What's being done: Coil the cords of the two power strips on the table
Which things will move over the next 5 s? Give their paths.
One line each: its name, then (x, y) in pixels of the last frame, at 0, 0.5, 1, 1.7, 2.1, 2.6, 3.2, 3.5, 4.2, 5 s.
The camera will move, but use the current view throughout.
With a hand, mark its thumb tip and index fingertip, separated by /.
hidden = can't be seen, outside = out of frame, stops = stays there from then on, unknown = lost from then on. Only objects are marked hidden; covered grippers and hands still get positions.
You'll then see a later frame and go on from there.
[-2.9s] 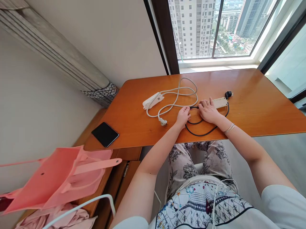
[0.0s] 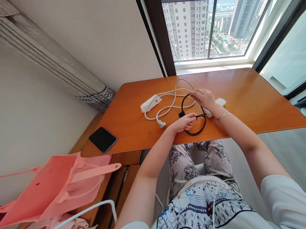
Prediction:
cream power strip with black cord: (210, 111) (217, 104) (216, 108) (221, 108) (222, 109) (215, 105) (218, 106) (219, 107) (219, 105) (228, 100)
left hand: (199, 118)/(196, 120) (200, 117)/(197, 116) (203, 119)/(200, 119) (201, 120)/(204, 119) (201, 117)/(203, 117) (200, 107)/(200, 106) (200, 103)/(199, 105) (200, 106)/(199, 108) (196, 107)/(195, 107) (207, 108)/(200, 95)
right hand: (190, 96)/(186, 94) (193, 108)/(187, 94) (200, 101)/(193, 95) (188, 102)/(192, 109) (189, 88)/(183, 98) (205, 107)/(208, 98) (208, 102)/(199, 112) (198, 114)/(198, 119) (215, 99)/(206, 107) (220, 96)/(211, 104)

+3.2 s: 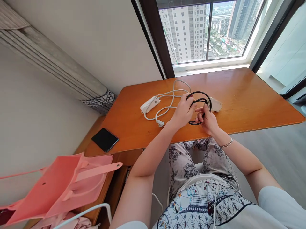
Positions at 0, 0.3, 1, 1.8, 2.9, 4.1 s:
cream power strip with black cord: (214, 104) (214, 106) (214, 104) (223, 99) (229, 88) (218, 91)
left hand: (196, 102)/(195, 104) (196, 105)/(195, 107) (193, 106)/(192, 107) (202, 107)/(196, 95) (202, 94)/(202, 97) (208, 92)/(202, 102)
right hand: (203, 101)/(196, 111) (194, 113)/(195, 117) (211, 99)/(202, 106) (215, 95)/(207, 103) (222, 82)/(213, 90) (210, 94)/(211, 93)

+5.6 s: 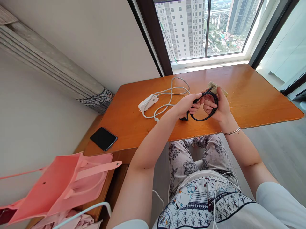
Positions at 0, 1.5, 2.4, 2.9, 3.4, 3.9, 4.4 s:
cream power strip with black cord: (216, 90) (217, 99) (214, 104) (215, 104) (214, 104) (208, 110) (213, 106)
left hand: (202, 94)/(200, 101) (201, 97)/(200, 103) (195, 112)/(197, 113) (202, 110)/(199, 115) (200, 111)/(200, 115) (200, 109)/(196, 104) (195, 97)/(192, 100)
right hand: (214, 83)/(204, 92) (206, 104)/(205, 104) (204, 113)/(205, 115) (205, 109)/(207, 116) (203, 110)/(206, 104) (199, 108)/(202, 111) (212, 82)/(211, 92)

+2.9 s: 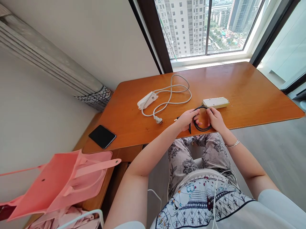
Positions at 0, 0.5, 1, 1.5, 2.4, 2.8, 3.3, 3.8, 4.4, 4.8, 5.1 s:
cream power strip with black cord: (215, 102) (214, 102) (208, 109) (213, 104) (208, 106) (209, 115) (212, 117) (204, 119) (205, 119) (206, 116) (202, 113)
left hand: (202, 109)/(199, 114) (200, 109)/(200, 113) (200, 107)/(195, 103) (195, 95)/(192, 98) (178, 71)/(179, 85) (174, 76)/(178, 86) (180, 77)/(182, 83) unknown
right hand: (205, 108)/(206, 114) (203, 109)/(206, 102) (199, 106)/(202, 110) (212, 80)/(211, 90) (205, 92)/(201, 89) (203, 88)/(199, 91) (208, 89)/(204, 88) (210, 89)/(209, 87) (219, 86)/(214, 87) (220, 83)/(214, 90) (217, 84)/(216, 86)

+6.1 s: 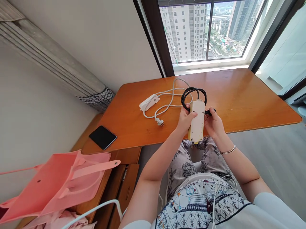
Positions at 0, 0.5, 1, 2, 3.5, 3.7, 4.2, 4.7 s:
cream power strip with black cord: (197, 120) (202, 122) (206, 127) (203, 128) (202, 135) stops
left hand: (197, 113)/(187, 108) (200, 116)/(192, 113) (198, 109)/(197, 103) (198, 105)/(196, 110) (201, 109)/(200, 112) (202, 110)/(201, 112) (197, 108)/(197, 111) (197, 109)/(197, 113)
right hand: (208, 106)/(208, 110) (203, 115)/(210, 111) (203, 122)/(211, 113) (208, 110)/(207, 105) (202, 115)/(203, 110) (200, 117)/(202, 109) (205, 112)/(208, 104) (204, 116)/(207, 102)

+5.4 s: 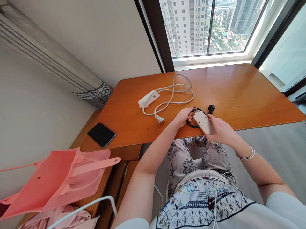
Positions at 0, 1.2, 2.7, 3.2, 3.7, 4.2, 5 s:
cream power strip with black cord: (204, 123) (206, 115) (217, 105) (216, 108) stops
left hand: (195, 105)/(195, 111) (191, 104)/(191, 111) (203, 111)/(203, 106) (211, 115)/(200, 101) (201, 106)/(201, 99) (198, 106)/(198, 101) (197, 104)/(196, 100)
right hand: (205, 134)/(205, 115) (210, 123)/(210, 111) (216, 95)/(215, 98) (213, 99)/(213, 103) (205, 102)/(206, 101) (219, 118)/(218, 111) (200, 115)/(202, 108)

